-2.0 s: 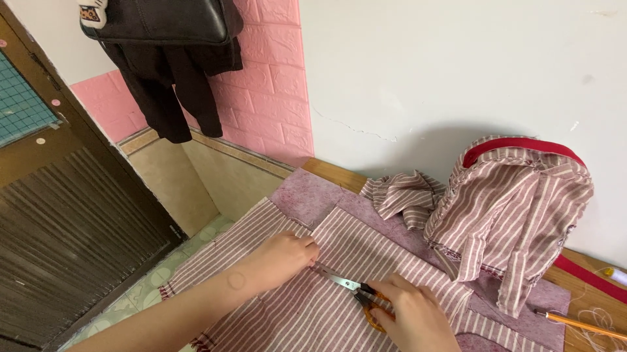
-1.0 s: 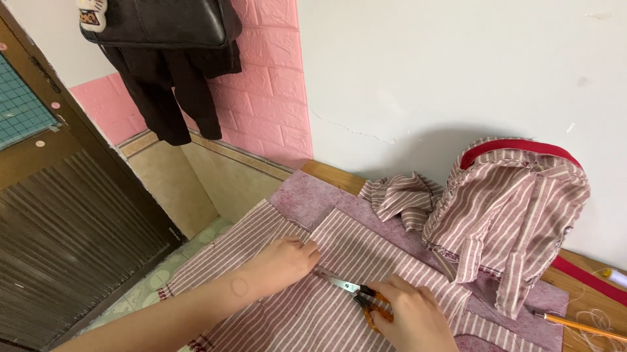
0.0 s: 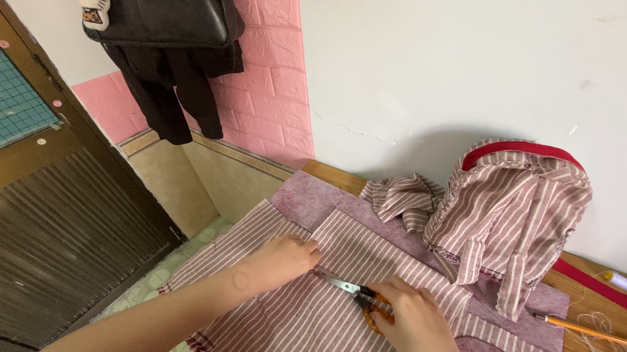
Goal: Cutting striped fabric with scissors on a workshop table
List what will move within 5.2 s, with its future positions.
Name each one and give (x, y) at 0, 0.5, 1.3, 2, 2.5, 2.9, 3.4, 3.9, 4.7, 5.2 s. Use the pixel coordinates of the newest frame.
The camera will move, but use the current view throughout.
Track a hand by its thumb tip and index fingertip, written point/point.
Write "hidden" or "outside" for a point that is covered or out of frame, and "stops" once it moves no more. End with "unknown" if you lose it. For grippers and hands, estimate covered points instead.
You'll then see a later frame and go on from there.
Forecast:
orange-handled scissors: (357, 290) (357, 290) (356, 290) (358, 287) (357, 287) (357, 288) (356, 288) (360, 285) (376, 257) (362, 286)
left hand: (287, 261)/(308, 260) (296, 262)/(312, 258) (288, 260)/(306, 263) (300, 262)/(305, 266) (295, 258)/(309, 257) (294, 258)/(312, 255) (285, 255)/(307, 257) (303, 258)/(308, 258) (301, 283)/(311, 270) (305, 259)/(308, 260)
right hand: (379, 316)/(367, 284) (377, 315)/(366, 285) (377, 316)/(366, 286) (384, 311)/(371, 283) (382, 311)/(369, 283) (381, 311)/(365, 284) (382, 309)/(365, 285) (379, 306)/(365, 282) (388, 283)/(389, 250) (382, 308)/(368, 282)

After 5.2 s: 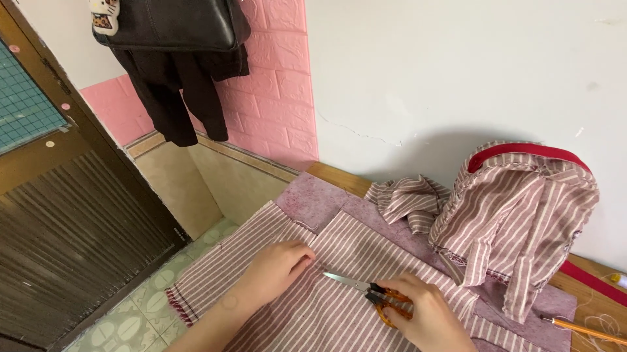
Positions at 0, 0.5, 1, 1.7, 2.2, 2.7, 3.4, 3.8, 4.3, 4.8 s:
left hand: (310, 262)/(313, 262) (304, 267)/(310, 266) (304, 261)/(316, 258) (291, 261)/(316, 255) (296, 259)/(316, 256) stops

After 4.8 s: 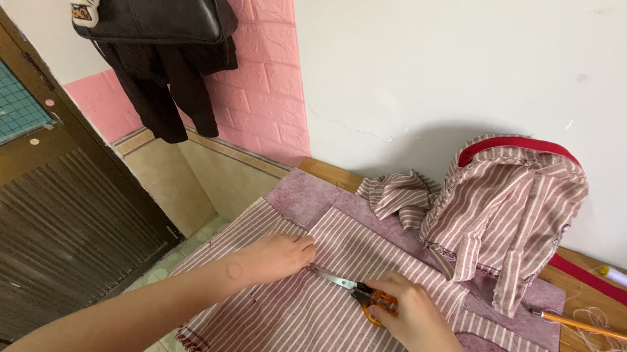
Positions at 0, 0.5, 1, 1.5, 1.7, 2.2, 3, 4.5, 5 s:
left hand: (292, 257)/(303, 256) (299, 264)/(304, 260) (292, 257)/(307, 254) (294, 255)/(309, 253) (293, 255)/(309, 252) (291, 256)/(307, 253) (296, 260)/(300, 263) (296, 285)/(309, 268) (298, 285)/(307, 269)

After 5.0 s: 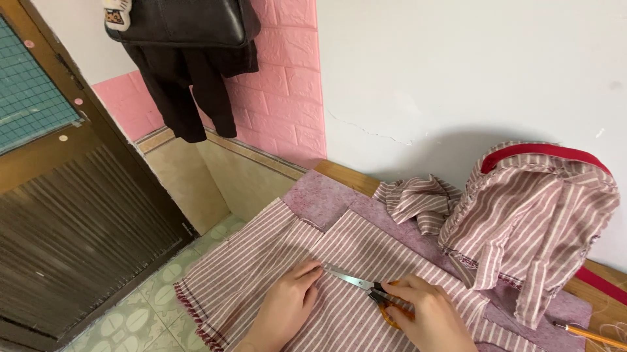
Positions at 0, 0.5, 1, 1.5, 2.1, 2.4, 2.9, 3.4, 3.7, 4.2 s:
orange-handled scissors: (371, 287) (374, 288) (374, 289) (409, 241) (381, 257) (378, 261) (383, 266) (268, 246) (269, 246) (255, 248)
large pink striped fabric sheet: (328, 295) (328, 295) (328, 295) (328, 295) (311, 286) (308, 286) (307, 287) (295, 276) (290, 262) (294, 269)
left hand: (313, 287)/(322, 271) (313, 286)/(322, 271) (312, 286)/(321, 270) (236, 240)/(227, 223) (230, 227)/(234, 233) (227, 223)/(230, 231) (229, 241)/(233, 230) (227, 225)/(232, 228) (219, 218)/(228, 223) (230, 212)/(236, 214)
right hand: (389, 311)/(378, 286) (393, 312)/(378, 288) (394, 312)/(380, 285) (416, 276)/(421, 240) (389, 285)/(395, 246) (387, 287)/(393, 249) (392, 293)/(390, 257) (277, 270)/(277, 241) (279, 271)/(276, 241) (271, 273)/(266, 236)

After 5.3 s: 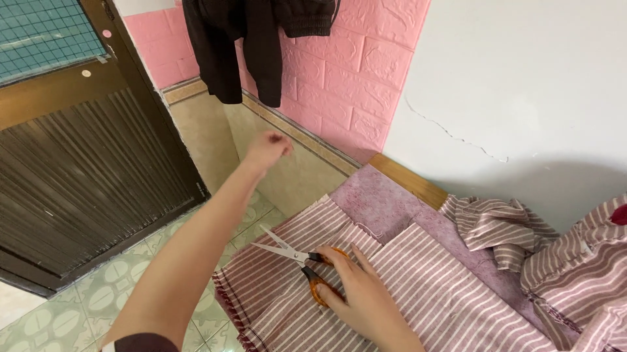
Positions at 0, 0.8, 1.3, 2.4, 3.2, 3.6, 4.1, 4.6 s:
orange-handled scissors: (302, 258) (323, 278) (316, 256) (321, 250) (324, 251) (316, 263) stops
large pink striped fabric sheet: (358, 293) (358, 293) (358, 293) (356, 285) (357, 288) (358, 286) (358, 279) (358, 279)
left hand: (289, 139)/(291, 147) (472, 174)/(468, 170) (268, 228)/(267, 216) (267, 232)/(270, 238) (267, 233)/(269, 235) (270, 228)/(270, 238) (272, 214)/(270, 226) (283, 176)/(281, 184)
right hand: (317, 288)/(316, 254) (324, 290)/(321, 254) (324, 285)/(327, 248) (333, 279)/(336, 243) (333, 282)/(338, 245) (330, 290)/(329, 257) stops

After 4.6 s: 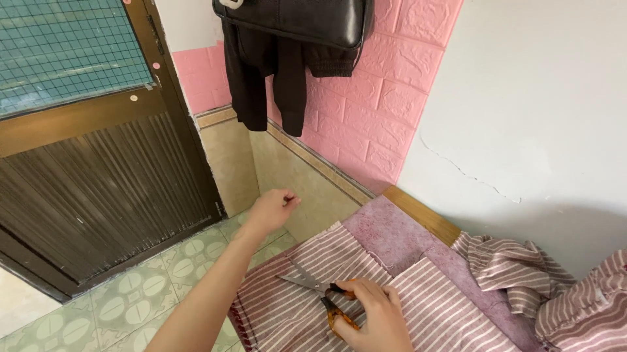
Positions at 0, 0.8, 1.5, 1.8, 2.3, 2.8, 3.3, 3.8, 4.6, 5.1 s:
orange-handled scissors: (324, 289) (335, 279) (348, 274) (347, 274) (336, 280) (311, 293) (313, 293) (325, 290) (392, 290) (406, 286)
large pink striped fabric sheet: (362, 309) (362, 309) (362, 309) (362, 309) (362, 309) (362, 309) (362, 309) (373, 300) (380, 311) (368, 322)
left hand: (299, 199)/(296, 207) (301, 190)/(297, 198) (311, 181)/(303, 193) (310, 171)/(305, 181) (314, 187)/(305, 196) (306, 176)/(306, 184) (313, 170)/(312, 179) (313, 230)/(307, 233) (347, 257)/(355, 251) (355, 272)/(350, 285)
right hand: (336, 316)/(335, 286) (344, 307)/(347, 280) (351, 303)/(361, 280) (349, 302)/(360, 280) (326, 302)/(346, 265) (300, 320)/(316, 282) (300, 320)/(318, 280) (310, 307)/(329, 285) (363, 280)/(385, 277) (373, 275)/(396, 279)

